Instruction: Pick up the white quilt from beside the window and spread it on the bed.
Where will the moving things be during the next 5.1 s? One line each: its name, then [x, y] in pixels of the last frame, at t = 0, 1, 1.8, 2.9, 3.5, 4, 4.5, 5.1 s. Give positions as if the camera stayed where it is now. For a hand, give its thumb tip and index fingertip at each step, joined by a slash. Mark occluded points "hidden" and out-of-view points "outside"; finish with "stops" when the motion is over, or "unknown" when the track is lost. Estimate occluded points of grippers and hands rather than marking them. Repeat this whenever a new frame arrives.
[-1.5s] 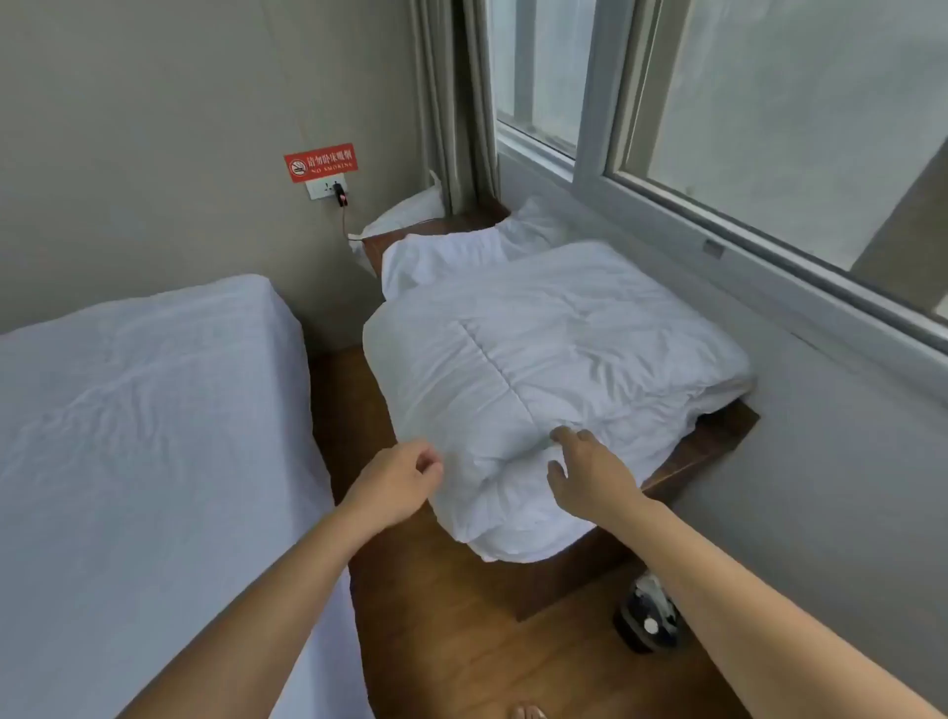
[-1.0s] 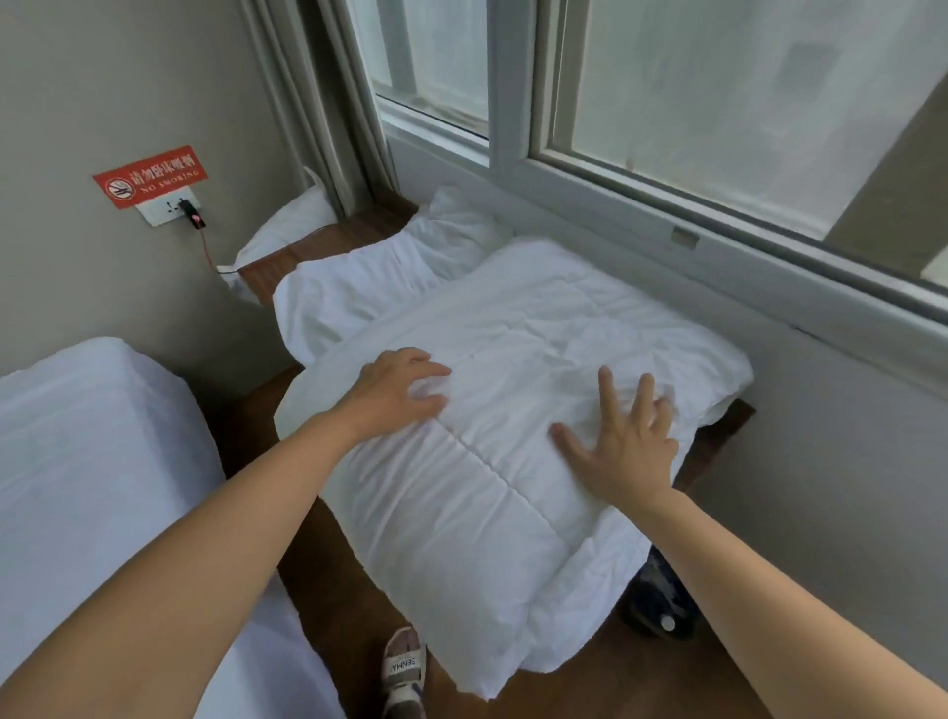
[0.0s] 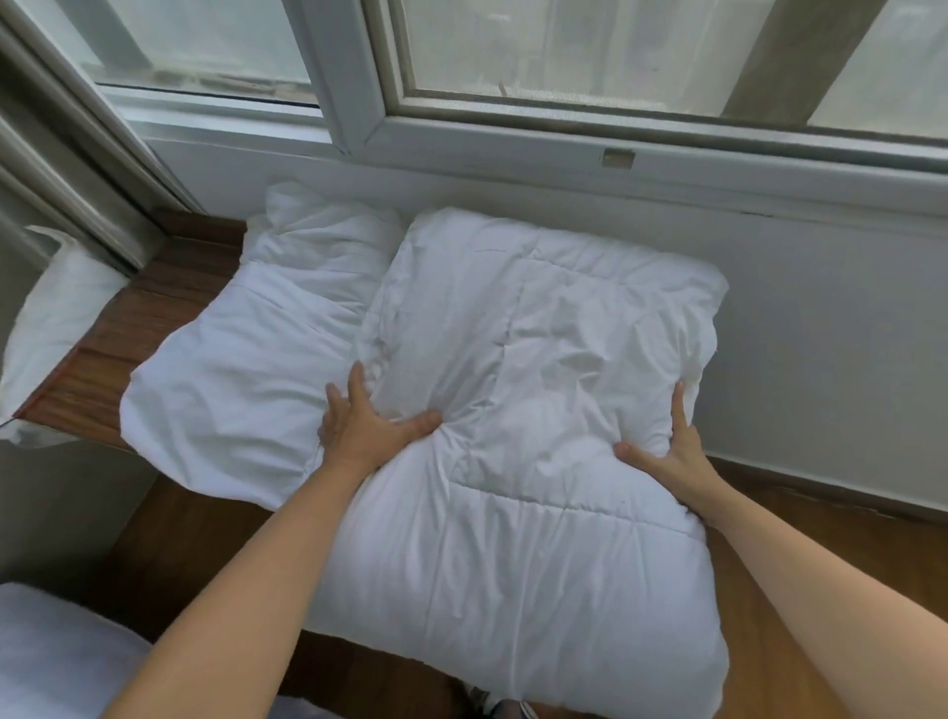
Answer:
white quilt: [526, 452] [532, 451] [481, 562] outside outside outside outside hidden
left hand: [442, 414]/[360, 364] [441, 421]/[394, 384] outside/[18, 696] unknown
right hand: [610, 444]/[680, 373] [606, 443]/[668, 377] [624, 460]/[630, 311] unknown

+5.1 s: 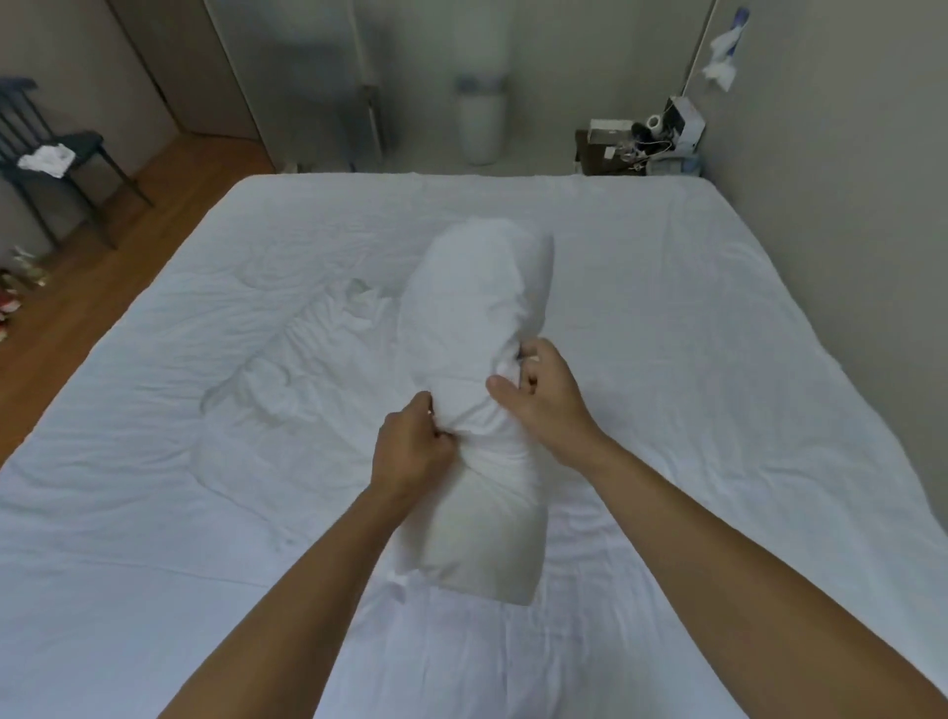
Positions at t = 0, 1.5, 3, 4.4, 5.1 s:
white quilt: [415, 408] [578, 456] [593, 492] [732, 319] [673, 371]
left hand: [436, 436]/[435, 431] [665, 321]/[600, 367] [688, 519]/[661, 523] [829, 254]/[791, 198] [823, 416]/[811, 416]
right hand: [491, 378]/[507, 356] [579, 442]/[556, 434] [840, 547]/[923, 543] outside [947, 382]/outside

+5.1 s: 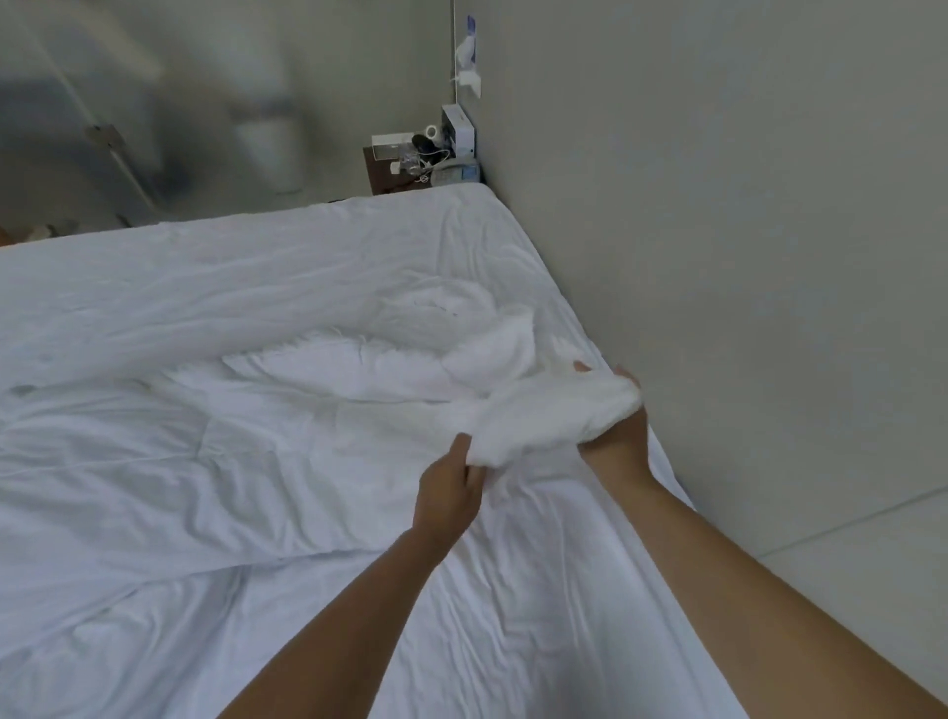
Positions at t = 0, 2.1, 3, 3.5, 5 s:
white quilt: [311, 452] [3, 658] [40, 696] outside outside
left hand: [481, 458]/[476, 458] outside outside outside outside
right hand: [573, 398]/[589, 379] outside outside outside/[115, 596] outside

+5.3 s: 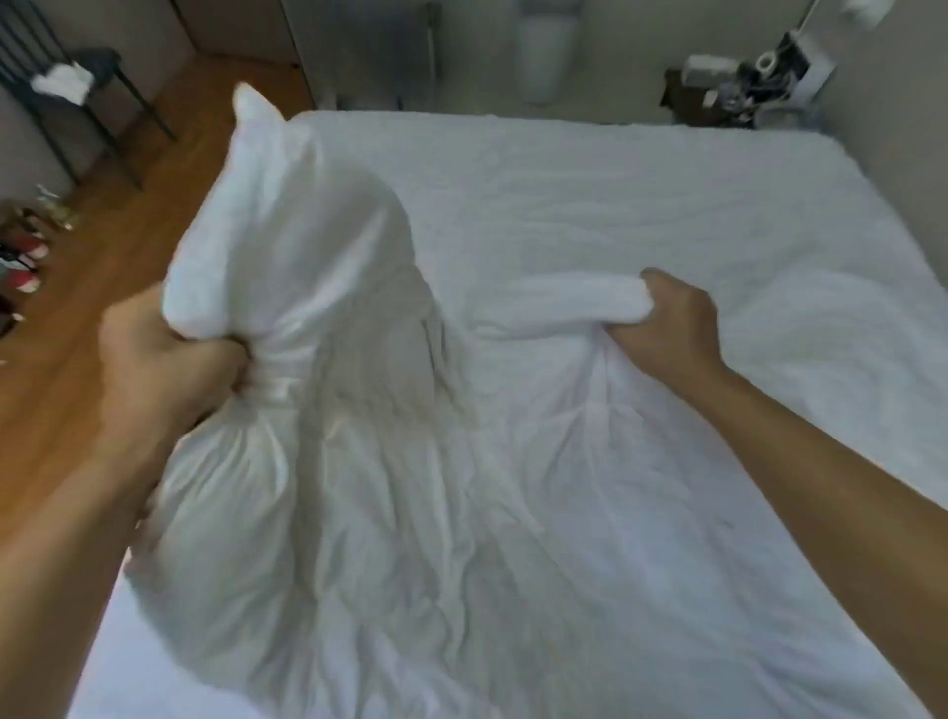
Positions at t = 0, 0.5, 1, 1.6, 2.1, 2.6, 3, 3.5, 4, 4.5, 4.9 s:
white quilt: [518, 474] [466, 371] [476, 396] [453, 399] [325, 425] [279, 472] [361, 456] [563, 488] [688, 518] [823, 547] [907, 549]
left hand: [231, 356]/[225, 333] [286, 430]/[256, 419] [338, 536]/[353, 513] [188, 556]/[197, 516] outside outside outside/[308, 696] outside/[552, 718] outside outside outside
right hand: [605, 324]/[631, 317] [456, 391]/[460, 357] [337, 496]/[366, 491] [284, 480]/[270, 514] [211, 676]/[220, 592] outside/[105, 718] [401, 674]/[420, 650] outside outside outside outside

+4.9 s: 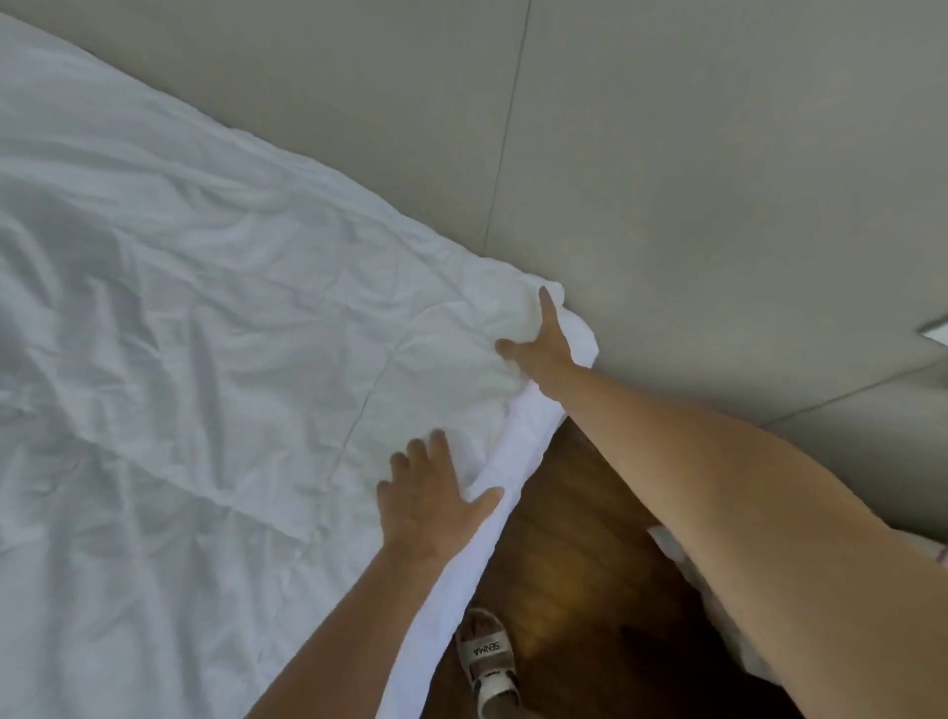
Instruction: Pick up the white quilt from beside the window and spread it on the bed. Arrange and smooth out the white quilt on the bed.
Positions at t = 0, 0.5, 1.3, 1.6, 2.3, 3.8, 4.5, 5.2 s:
white quilt: [222, 400] [263, 382] outside stops
left hand: [492, 487]/[433, 443] [524, 447]/[517, 429] outside unknown
right hand: [502, 339]/[546, 292] [564, 362]/[572, 327] outside outside unknown

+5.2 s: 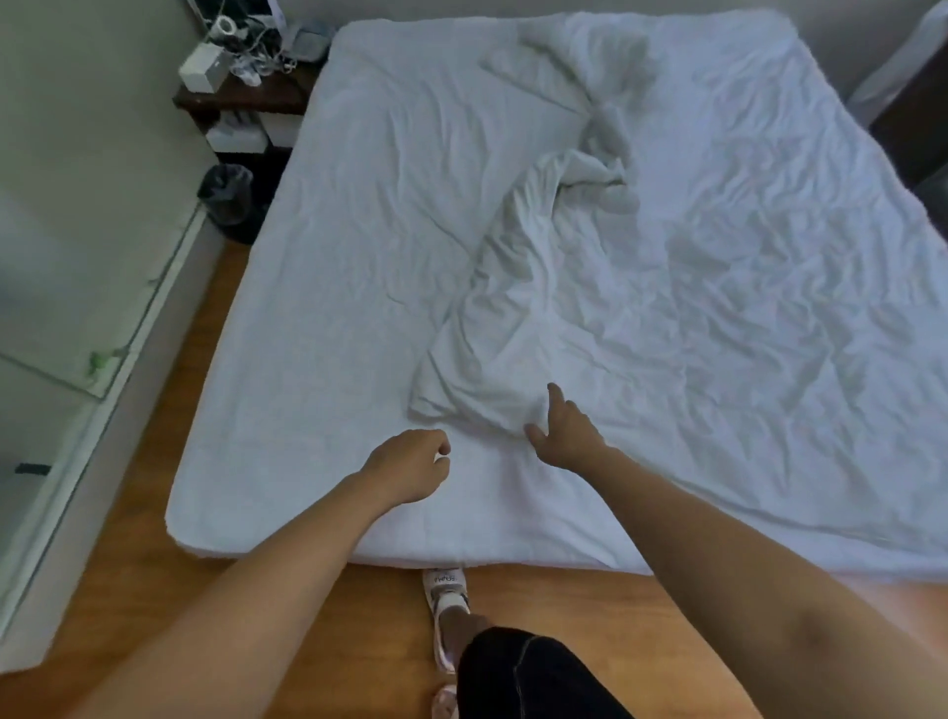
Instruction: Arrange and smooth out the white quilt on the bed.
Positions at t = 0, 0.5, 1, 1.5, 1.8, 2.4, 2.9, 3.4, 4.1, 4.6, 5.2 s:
white quilt: [711, 289] [649, 286] [623, 287] [441, 314] [390, 340] [409, 338] [577, 326] [631, 329] [804, 377] [868, 357] [836, 352]
left hand: [444, 456]/[445, 450] [389, 306]/[401, 339] [345, 283]/[355, 286] [141, 419]/[143, 447] [131, 463]/[138, 478] [261, 473]/[278, 457] [585, 554]/[592, 486] [596, 487]/[606, 495] [813, 575]/[800, 528] [886, 569]/[871, 504] [851, 554]/[820, 542]
right hand: [527, 427]/[555, 388] [370, 358]/[376, 331] [377, 392]/[398, 350] [289, 454]/[302, 472] [277, 493]/[289, 531] [352, 566]/[384, 543] [676, 580]/[683, 564] [718, 506]/[726, 462] [843, 600]/[833, 574] outside outside

